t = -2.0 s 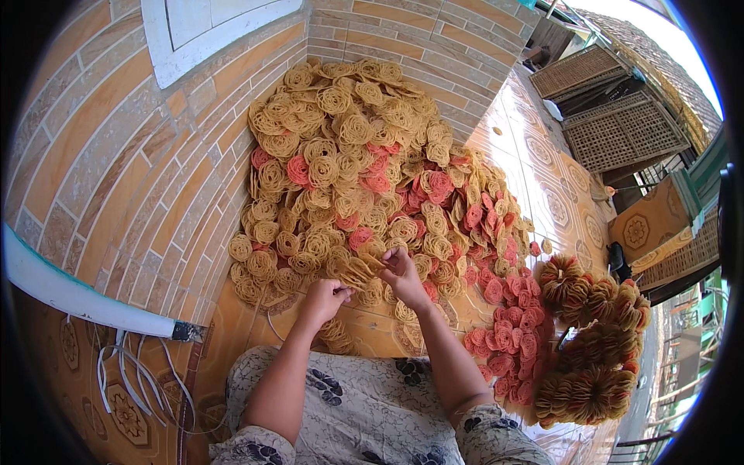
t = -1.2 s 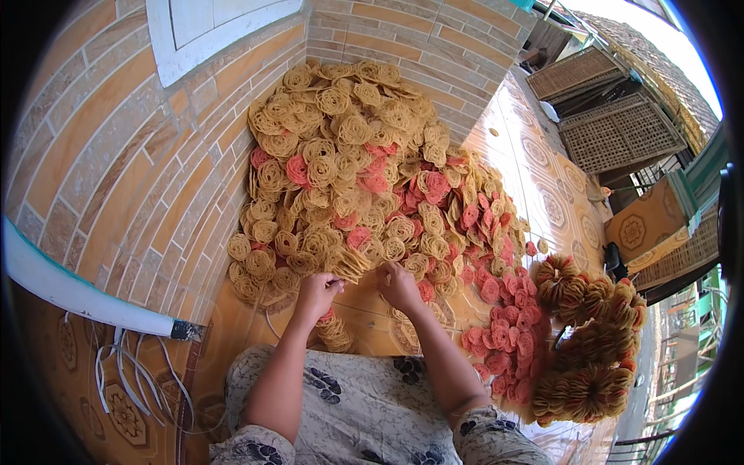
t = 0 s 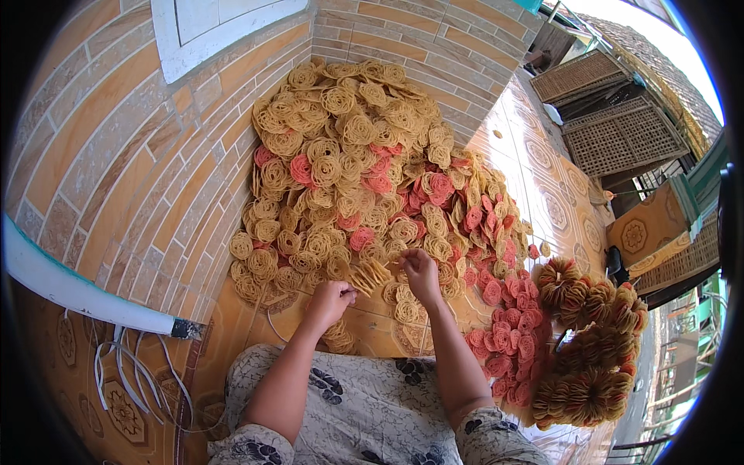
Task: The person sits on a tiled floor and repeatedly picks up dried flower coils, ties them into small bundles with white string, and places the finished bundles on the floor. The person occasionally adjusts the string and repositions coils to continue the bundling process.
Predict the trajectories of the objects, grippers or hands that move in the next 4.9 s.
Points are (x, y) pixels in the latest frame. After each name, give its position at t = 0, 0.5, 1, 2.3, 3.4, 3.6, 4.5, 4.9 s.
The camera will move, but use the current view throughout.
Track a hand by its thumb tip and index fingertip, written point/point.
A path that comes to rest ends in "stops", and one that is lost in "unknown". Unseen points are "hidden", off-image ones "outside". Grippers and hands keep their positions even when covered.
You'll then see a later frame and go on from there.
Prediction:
left hand: (355, 294)/(354, 294) (358, 288)/(355, 289) (359, 277)/(365, 287) (367, 283)/(352, 267) (368, 283)/(367, 276) (371, 299)/(373, 276) (369, 287)/(370, 273) (370, 287)/(366, 276)
right hand: (402, 259)/(405, 254) (395, 254)/(393, 253) (398, 254)/(396, 253) (387, 258)/(386, 259) (390, 258)/(389, 258) (401, 252)/(400, 253) (395, 255)/(395, 255) (386, 260)/(387, 259)

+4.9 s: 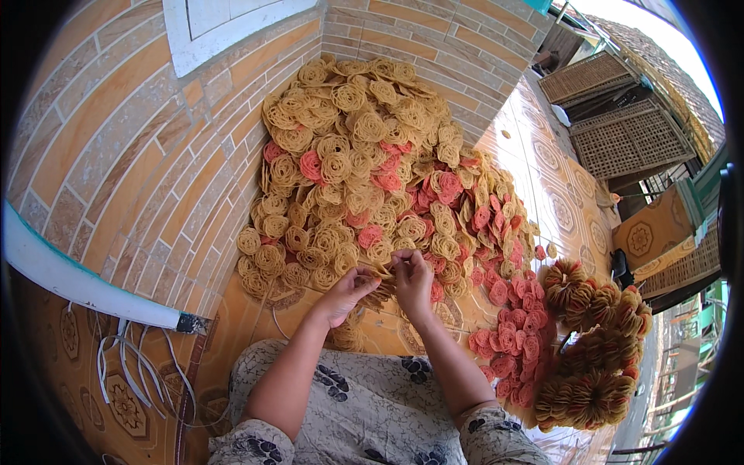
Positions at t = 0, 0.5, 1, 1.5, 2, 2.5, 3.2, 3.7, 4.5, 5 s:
white string of threaded coils: (372, 296) (369, 300) (368, 312) (370, 307) (379, 290) (376, 286) (357, 320) (358, 318) (362, 321) (365, 321)
red dried coil: hidden hidden hidden hidden hidden hidden hidden hidden (414, 261) (385, 284)
left hand: (377, 285)/(374, 273) (371, 282)/(369, 274) (376, 295)/(371, 292) (370, 284)/(367, 280) (394, 297)/(381, 263) (393, 290)/(376, 255) (383, 290)/(375, 282) (378, 277)/(380, 275) (383, 295)/(385, 295) (378, 289)/(379, 290)
right hand: (395, 258)/(395, 257) (385, 270)/(385, 255) (411, 264)/(408, 256) (403, 294)/(406, 292) (417, 257)/(420, 263) (406, 253)/(408, 265) (390, 262)/(394, 267) (399, 245)/(400, 249) (424, 263)/(418, 259) (414, 270)/(406, 262)

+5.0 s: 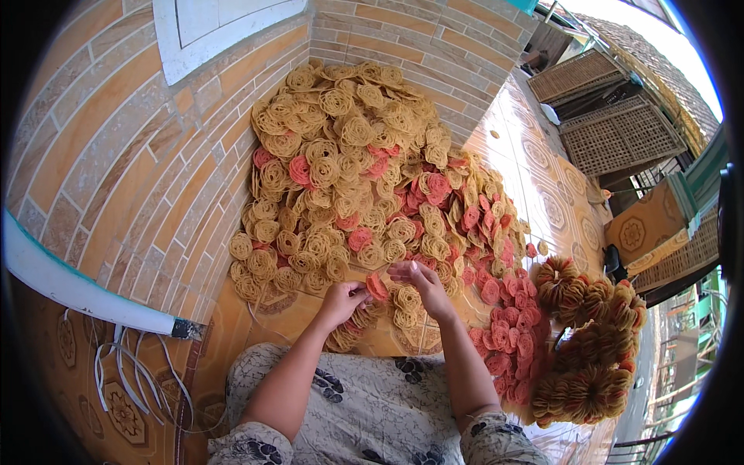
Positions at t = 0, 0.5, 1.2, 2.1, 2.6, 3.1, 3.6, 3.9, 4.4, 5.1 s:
white string of threaded coils: (358, 323) (362, 318) (361, 318) (361, 313) (360, 311) stops
red dried coil: (377, 286) (376, 288) (381, 292) (369, 283) (362, 278) stops
tan dried coil: hidden (405, 270) (405, 263) (372, 275) hidden hidden hidden hidden hidden hidden
left hand: (369, 291)/(371, 292) (372, 298)/(374, 296) (375, 302)/(377, 301) (364, 290)/(366, 288) (356, 287)/(357, 286) (358, 288)/(360, 286) (361, 289)/(362, 287) (362, 290)/(363, 289) (359, 286)/(359, 283) (359, 286)/(359, 284)
right hand: (405, 271)/(397, 264) (417, 261)/(417, 261) (418, 258)/(420, 256) (395, 264)/(395, 258) (388, 254)/(392, 258) (400, 259)/(396, 245) (401, 246)/(396, 251) (400, 248)/(396, 253) (396, 240)/(398, 233) (400, 231)/(402, 228)

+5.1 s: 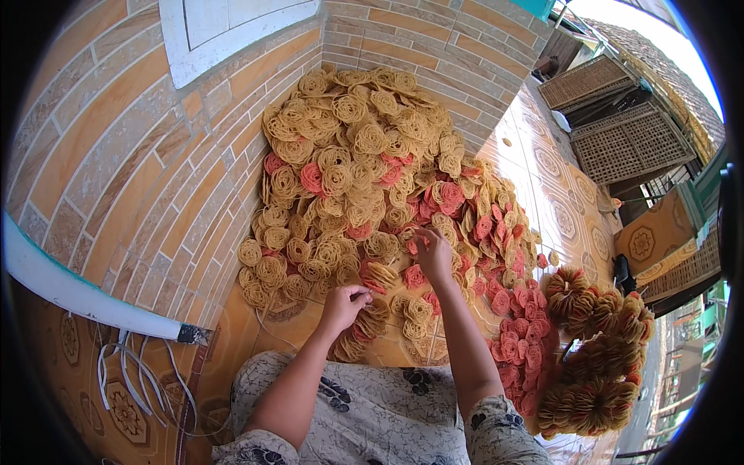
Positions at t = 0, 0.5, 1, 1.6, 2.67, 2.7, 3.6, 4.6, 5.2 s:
white string of threaded coils: (371, 315) (374, 315) (373, 315) (376, 313) (383, 309) (383, 308) (381, 332) (380, 345) (380, 341)
red dried coil: (374, 287) (381, 291) (375, 288) (381, 289) (389, 300) (390, 299) hidden hidden hidden
tan dried coil: (409, 236) (409, 254) (406, 253) (405, 259) hidden hidden hidden hidden hidden
red dried coil: hidden hidden hidden hidden hidden hidden (417, 286) (417, 279) (381, 308)
left hand: (369, 295)/(369, 293) (375, 299)/(374, 296) (370, 296)/(370, 294) (373, 298)/(373, 295) (382, 307)/(380, 303) (382, 307)/(380, 303) (414, 314)/(415, 311) (388, 315)/(388, 321) (381, 312)/(381, 316)
right hand: (412, 241)/(414, 238) (422, 255)/(423, 256) (423, 248)/(423, 246) (412, 264)/(419, 268) (423, 283)/(424, 284) (422, 284)/(423, 284) (457, 283)/(456, 284) (429, 277)/(424, 276) (421, 279)/(419, 270)

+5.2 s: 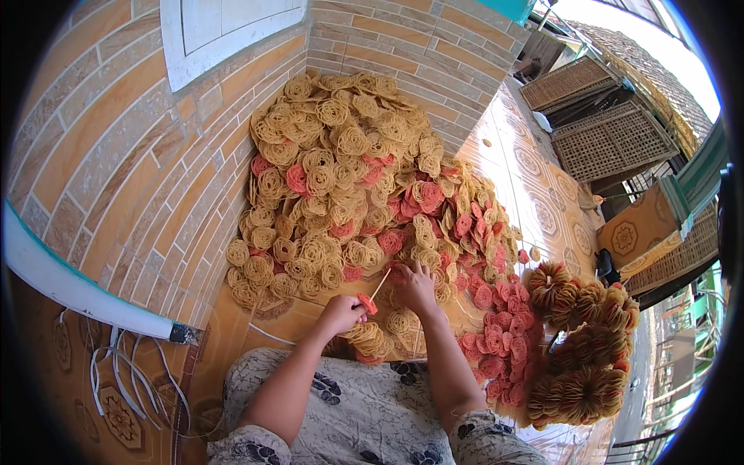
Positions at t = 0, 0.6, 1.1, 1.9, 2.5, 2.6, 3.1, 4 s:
red dried coil: (398, 274) (390, 264) (379, 297) (371, 295) stops
tan dried coil: hidden hidden hidden (392, 265) (369, 286) (370, 287) hidden hidden
tan dried coil: hidden hidden hidden hidden hidden hidden (409, 270) (394, 259)
right hand: (404, 276)/(402, 268) (400, 264)/(399, 265) (401, 283)/(412, 267) (400, 257)/(387, 260) (400, 256)/(398, 260) (398, 259)/(397, 265) (408, 273)/(414, 261) (401, 262)/(402, 267)

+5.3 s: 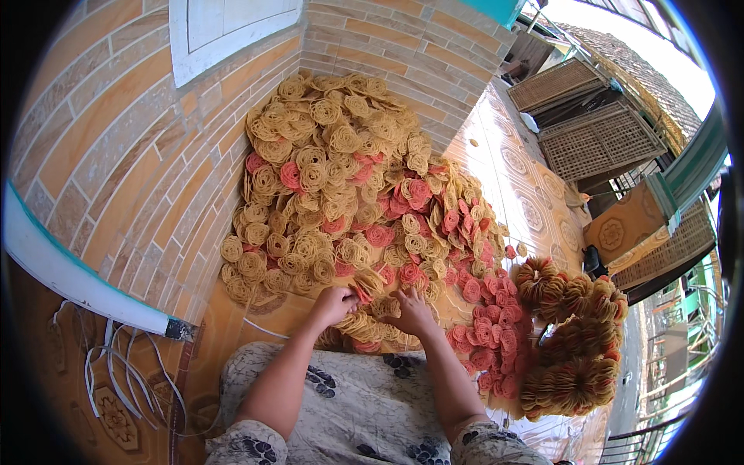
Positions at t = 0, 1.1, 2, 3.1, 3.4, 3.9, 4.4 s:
white string of threaded coils: (363, 322) (366, 319) (365, 319) (360, 318) (360, 314) (365, 327) (348, 313)
tan dried coil: (389, 308) (393, 274) hidden hidden hidden hidden hidden
left hand: (358, 298)/(356, 302) (364, 306)/(360, 313) (360, 302)/(359, 306) (355, 300)/(355, 304) (353, 298)/(353, 298) (381, 291)/(381, 288) (315, 259)/(316, 260)
right hand: (387, 314)/(398, 295) (403, 269)/(392, 261) (415, 264)/(419, 252) (396, 274)/(399, 270) (394, 269)/(395, 268) (401, 271)/(405, 264) (388, 319)/(394, 305)

